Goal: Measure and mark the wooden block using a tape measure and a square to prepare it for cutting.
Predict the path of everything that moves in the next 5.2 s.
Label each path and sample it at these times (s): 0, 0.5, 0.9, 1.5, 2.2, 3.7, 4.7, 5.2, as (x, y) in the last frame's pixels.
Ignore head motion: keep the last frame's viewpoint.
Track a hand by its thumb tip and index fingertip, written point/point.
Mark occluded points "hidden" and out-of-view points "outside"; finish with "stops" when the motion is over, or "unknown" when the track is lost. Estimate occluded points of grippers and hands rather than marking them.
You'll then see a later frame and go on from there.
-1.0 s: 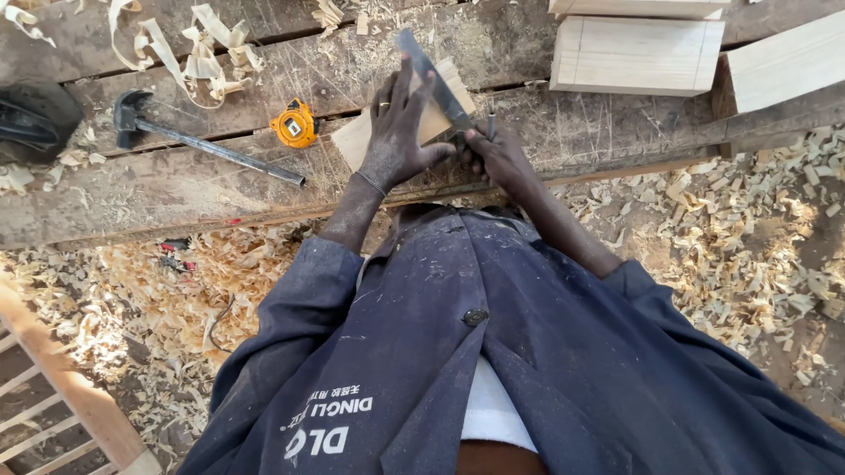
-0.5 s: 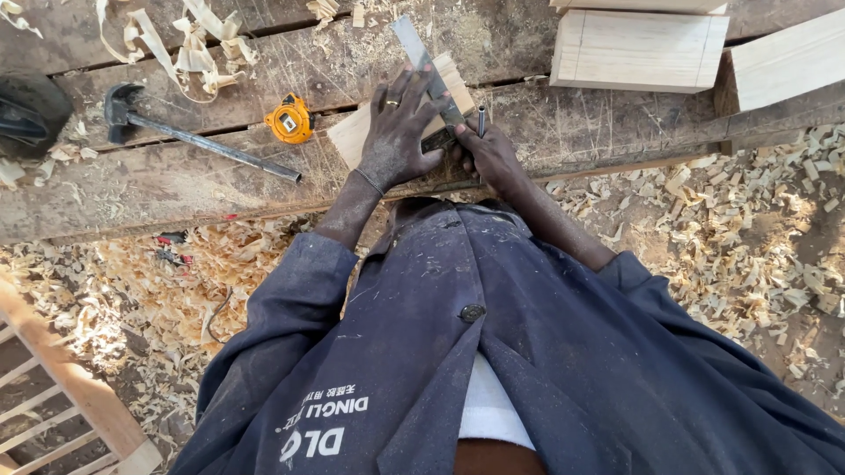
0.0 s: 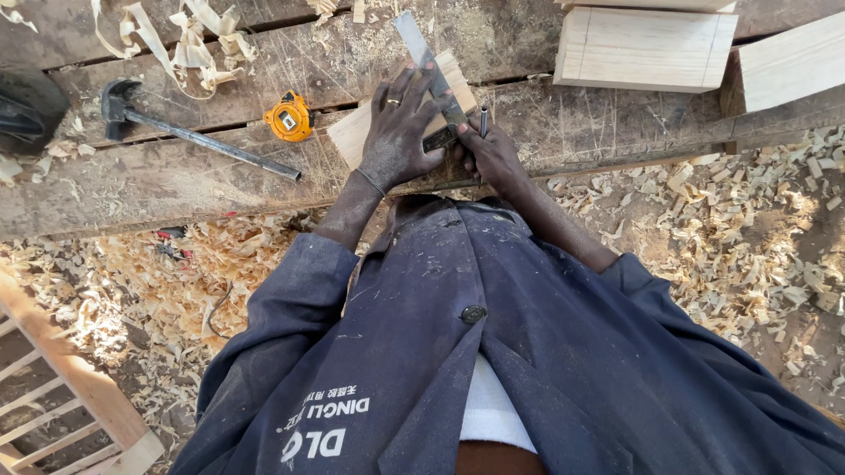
metal try square: (437, 84) (435, 83) (432, 69) (437, 71) (435, 66) (436, 77) (440, 84) (543, 53)
silver pen: (483, 123) (526, 91) (485, 63) (482, 65) (480, 64) (504, 92) (494, 110) (584, 102)
left hand: (450, 151)/(451, 98) (450, 152)/(450, 97) (446, 140)/(450, 86) (443, 138)/(453, 94) (441, 128)/(451, 88) (453, 147)/(453, 98) (446, 153)/(449, 106) (473, 104)/(464, 18)
right hand: (460, 125)/(456, 141) (546, 65)/(507, 90) (455, 47)/(466, 51) (461, 44)/(467, 55) (457, 40)/(466, 53) (480, 102)/(478, 106) (483, 115)/(476, 137) (555, 101)/(542, 112)

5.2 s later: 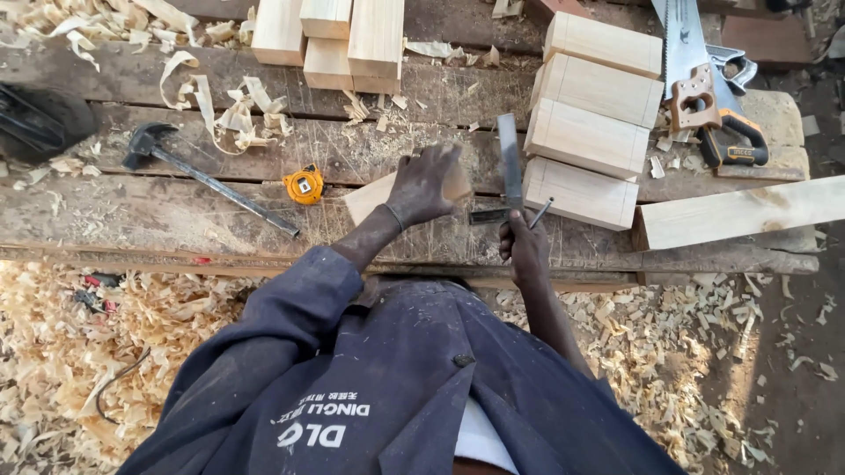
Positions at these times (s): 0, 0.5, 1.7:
pale wooden block: (408, 193) (429, 175) (405, 188)
metal try square: (511, 178) (521, 174) (437, 174)
silver pen: (537, 216) (542, 220) (470, 205)
left hand: (457, 203)/(461, 144) (408, 215)/(369, 134) (432, 226)/(443, 186)
right hand: (517, 212)/(507, 218) (521, 212)/(513, 221) (451, 206)/(446, 220)

